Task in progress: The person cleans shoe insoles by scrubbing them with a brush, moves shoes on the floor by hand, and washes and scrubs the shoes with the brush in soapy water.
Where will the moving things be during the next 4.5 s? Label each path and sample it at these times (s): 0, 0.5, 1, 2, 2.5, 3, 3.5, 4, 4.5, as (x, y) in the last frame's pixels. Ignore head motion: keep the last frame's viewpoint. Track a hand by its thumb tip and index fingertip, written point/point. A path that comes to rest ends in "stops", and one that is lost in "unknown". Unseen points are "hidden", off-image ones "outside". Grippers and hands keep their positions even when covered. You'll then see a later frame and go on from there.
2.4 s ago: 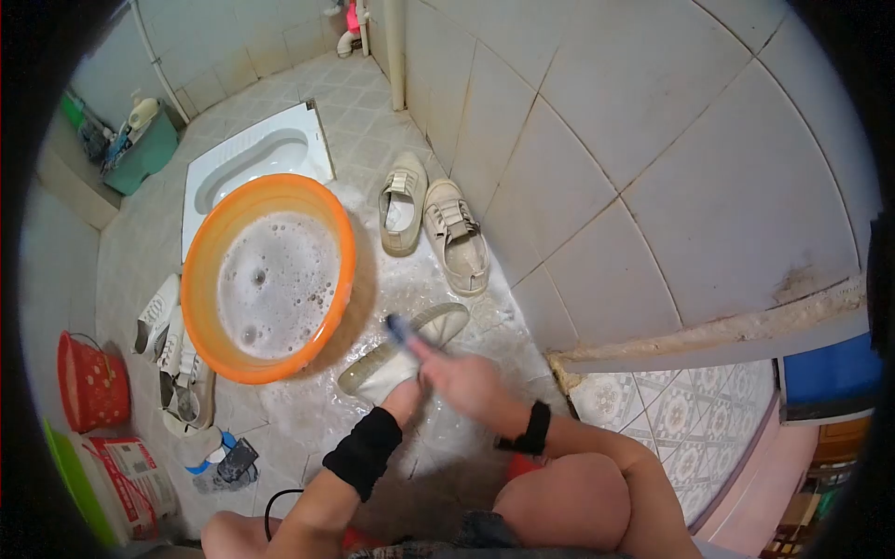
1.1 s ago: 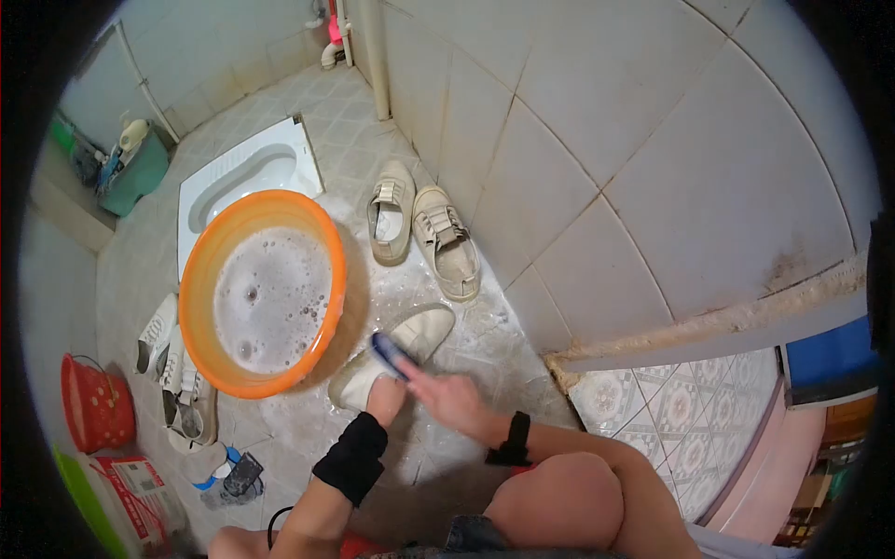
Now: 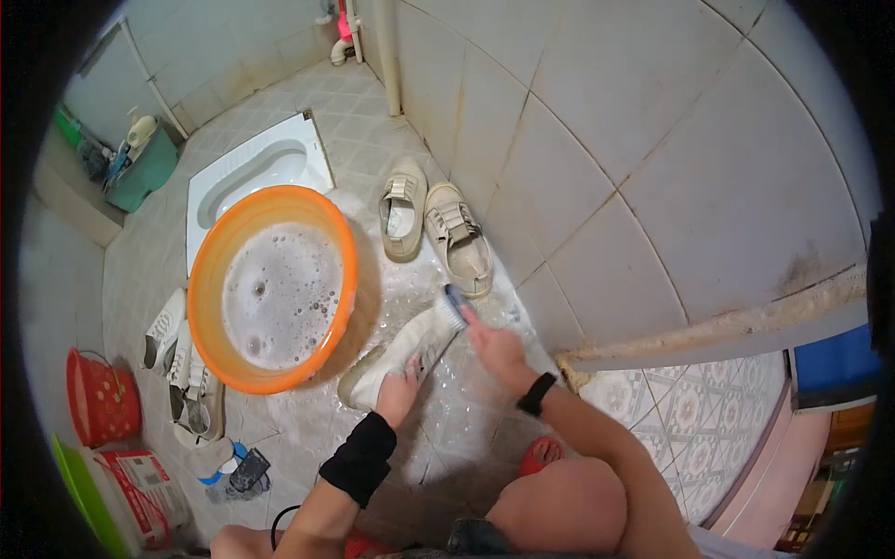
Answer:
white lace-up sneaker: (403, 355) (401, 354) (406, 356) (405, 365) (412, 368) (416, 371) stops
blue scrub brush: (457, 306) (413, 346) (464, 311) (406, 345) (432, 297) (428, 357) (436, 369) (452, 334) (470, 365)
left hand: (416, 358)/(413, 369) (405, 351)/(400, 366) (417, 391)/(393, 386) (395, 355)/(408, 360) (402, 349)/(423, 355) (428, 375)/(425, 365) (419, 375)/(426, 380) (415, 371)/(427, 379) (411, 371)/(425, 378)
right hand: (470, 333)/(467, 308) (443, 364)/(430, 337) (476, 334)/(473, 312) (438, 367)/(425, 340) (445, 323)/(438, 291) (449, 385)/(439, 358) (452, 389)/(446, 363) (463, 357)/(458, 330) (485, 390)/(475, 363)

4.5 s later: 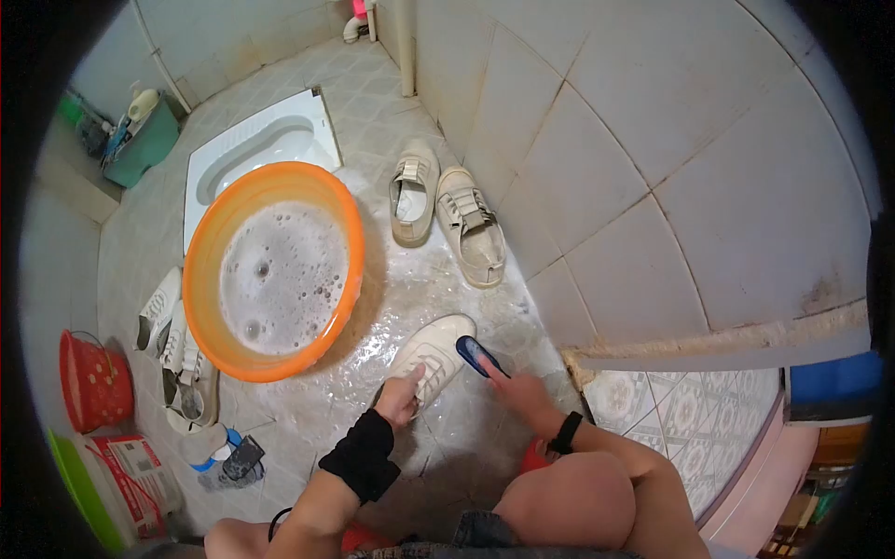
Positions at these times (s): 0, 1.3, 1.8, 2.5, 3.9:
white lace-up sneaker: (427, 366) (405, 348) (410, 338) (439, 348) (408, 334)
blue scrub brush: (478, 358) (459, 337) (488, 307) (465, 267) (459, 296)
left hand: (417, 361)/(430, 369) (400, 352)/(398, 371) (411, 349)/(401, 356) (439, 351)/(425, 354) (383, 365)/(381, 352)
right hand: (493, 384)/(484, 356) (472, 362)/(464, 334) (500, 333)/(496, 305) (484, 288)/(478, 255) (468, 314)/(475, 295)

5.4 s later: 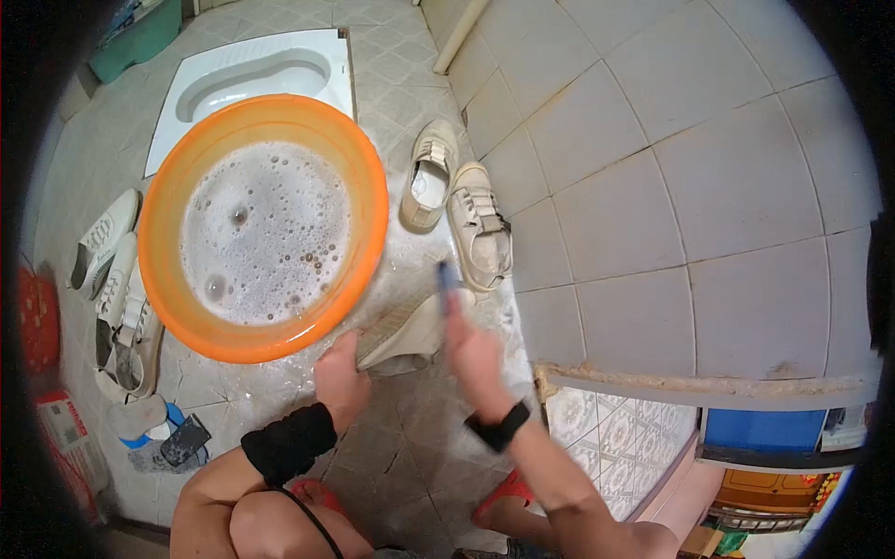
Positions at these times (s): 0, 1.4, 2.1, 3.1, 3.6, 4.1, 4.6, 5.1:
white lace-up sneaker: (410, 335) (382, 340) (381, 335) (374, 323) (375, 336) (393, 334) (387, 333) (381, 332)
blue scrub brush: (447, 286) (406, 346) (402, 342) (382, 363) (398, 309) (437, 299) (419, 351) (415, 304)
left hand: (356, 365)/(362, 333) (388, 335)/(400, 341) (373, 329)/(392, 334) (371, 333)/(378, 329) (373, 324)/(376, 326) (408, 342)/(396, 342) (402, 351)/(397, 336) (395, 351)/(387, 341)
right hand: (446, 321)/(450, 300) (416, 380)/(418, 353) (402, 381)/(410, 345) (397, 384)/(403, 357) (407, 365)/(412, 326) (438, 329)/(451, 296) (421, 387)/(428, 354) (420, 336)/(426, 306)

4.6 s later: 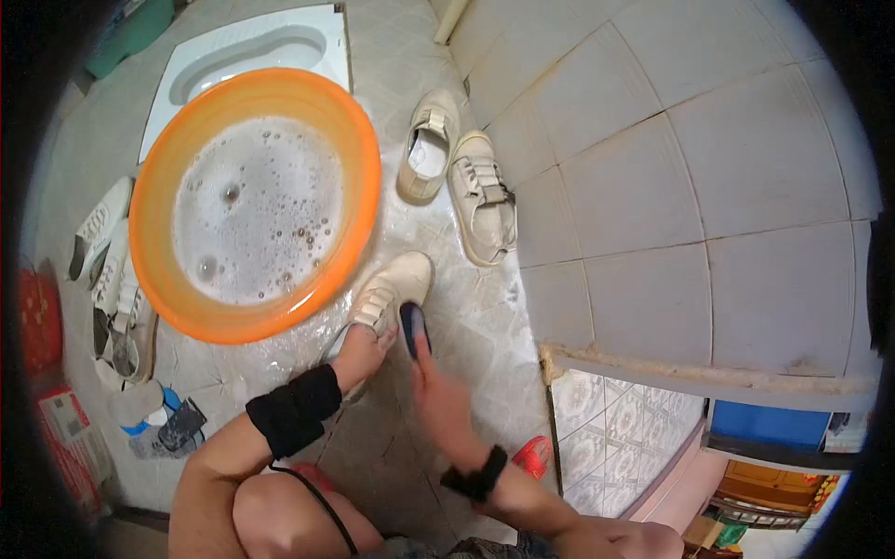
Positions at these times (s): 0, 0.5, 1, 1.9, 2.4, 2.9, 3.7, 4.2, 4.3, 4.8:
white lace-up sneaker: (382, 310) (376, 310) (375, 312) (378, 319) (380, 320) (384, 320) (380, 332) (375, 330) (375, 321) (371, 314)
blue scrub brush: (414, 330) (411, 280) (428, 274) (368, 344) (422, 280) (378, 333) (416, 306) (455, 296) (466, 296) (468, 297)
left hand: (397, 329)/(393, 313) (391, 329)/(383, 319) (372, 308)/(387, 306) (355, 311)/(383, 315) (356, 305)/(386, 307) (356, 306)/(384, 308) (386, 377)/(397, 355) (400, 364)/(389, 345) (395, 333)/(373, 330) (331, 345)/(321, 330)
right hand: (416, 368)/(424, 333) (417, 313)/(423, 281) (433, 303)/(442, 274) (388, 374)/(387, 338) (423, 319)/(428, 285) (390, 370)/(386, 337) (438, 345)/(443, 309) (454, 332)/(457, 304) (469, 324)/(475, 298) (475, 317)/(482, 298)

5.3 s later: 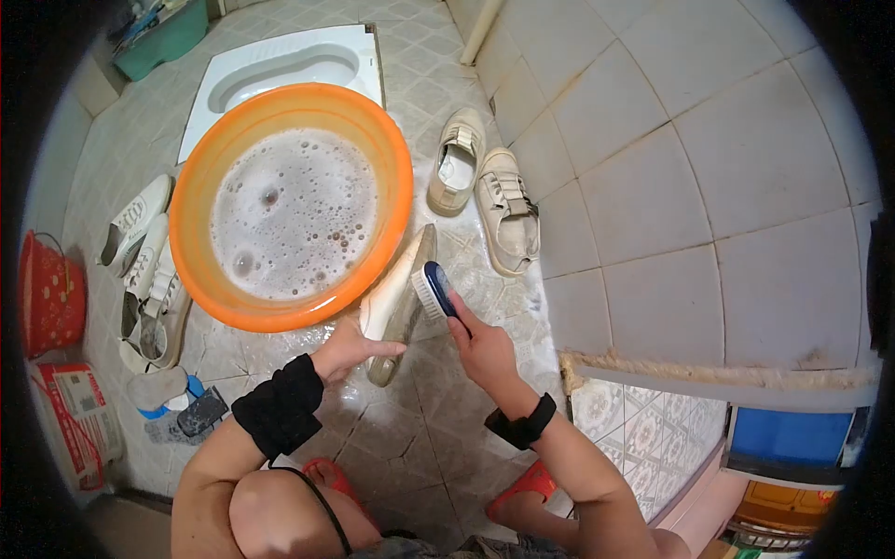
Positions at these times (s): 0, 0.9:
white lace-up sneaker: (399, 300) (403, 321)
blue scrub brush: (435, 291) (407, 329)
left hand: (405, 344)/(400, 319) (395, 378)/(379, 355)
right hand: (451, 324)/(454, 293) (438, 361)/(428, 329)

